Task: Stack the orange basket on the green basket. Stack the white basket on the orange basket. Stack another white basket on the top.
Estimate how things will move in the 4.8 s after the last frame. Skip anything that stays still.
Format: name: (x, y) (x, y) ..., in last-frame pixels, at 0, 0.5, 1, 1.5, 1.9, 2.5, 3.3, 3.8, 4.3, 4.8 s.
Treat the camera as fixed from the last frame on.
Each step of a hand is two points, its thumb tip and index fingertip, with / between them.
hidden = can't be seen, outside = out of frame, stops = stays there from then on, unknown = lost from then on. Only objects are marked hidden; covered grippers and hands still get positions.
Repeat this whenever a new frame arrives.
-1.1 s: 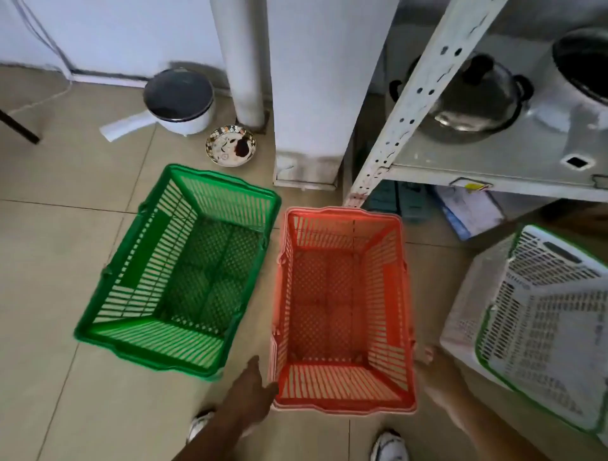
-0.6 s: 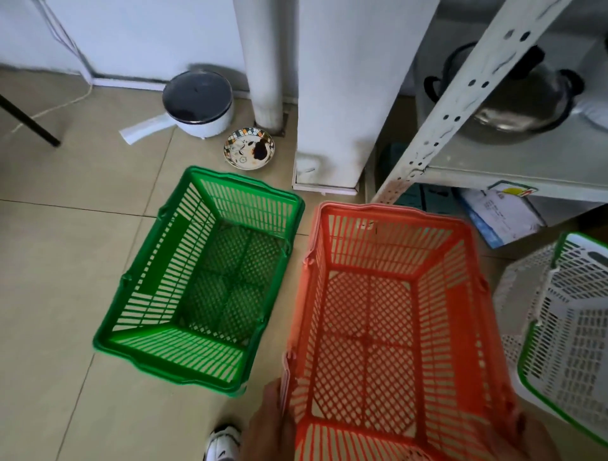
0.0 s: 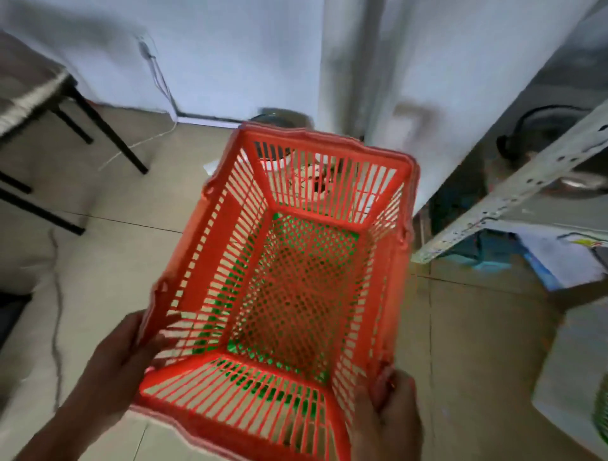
orange basket: (290, 290) (286, 305) (319, 327) (385, 336) (396, 330) stops
green basket: (285, 304) (280, 315) (316, 330) (398, 344) (480, 347) stops
white basket with green handles: (579, 380) (579, 380) (579, 380) (579, 380) (579, 380) outside outside (440, 338) (425, 343) (451, 332)
left hand: (171, 338)/(173, 317) (212, 323)/(213, 306) (256, 357)/(256, 343) (360, 390)/(341, 374) (544, 383)/(522, 348) outside outside/(603, 397) (372, 333)/(368, 323) (390, 357)/(380, 336) outside
right hand: (375, 388)/(393, 382) (325, 372)/(340, 358) (368, 390)/(368, 376) (476, 412)/(469, 402) outside outside outside (530, 374)/(532, 367) (489, 393)/(503, 360) outside

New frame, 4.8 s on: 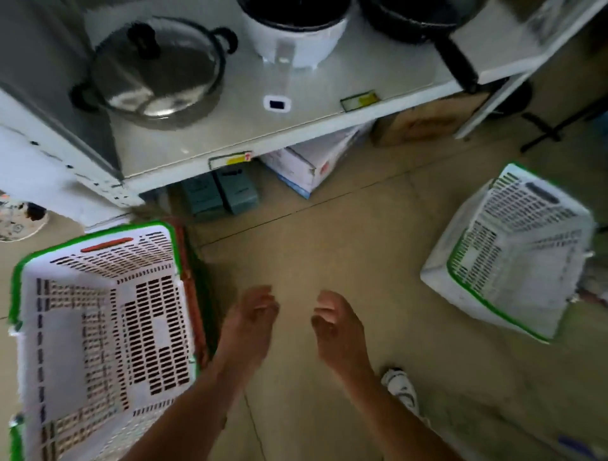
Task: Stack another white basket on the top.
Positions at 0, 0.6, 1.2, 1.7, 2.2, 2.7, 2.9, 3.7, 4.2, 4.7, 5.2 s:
white basket with green handles: (513, 252) (538, 245) (517, 251) (430, 248) (7, 360) (49, 357) (84, 354) (126, 346) (6, 383) outside outside
left hand: (270, 303)/(275, 292) (498, 240)/(489, 235) (487, 234)/(459, 226) (345, 281)/(326, 262) outside outside outside (42, 421)/(45, 398) outside outside outside
right hand: (315, 318)/(316, 295) (570, 259)/(573, 247) (570, 283)/(593, 272) (539, 284)/(542, 255) (146, 382)/(152, 324) (136, 345)/(144, 306) (155, 353)/(169, 311) (177, 369)/(192, 333) (49, 418)/(94, 362) outside outside

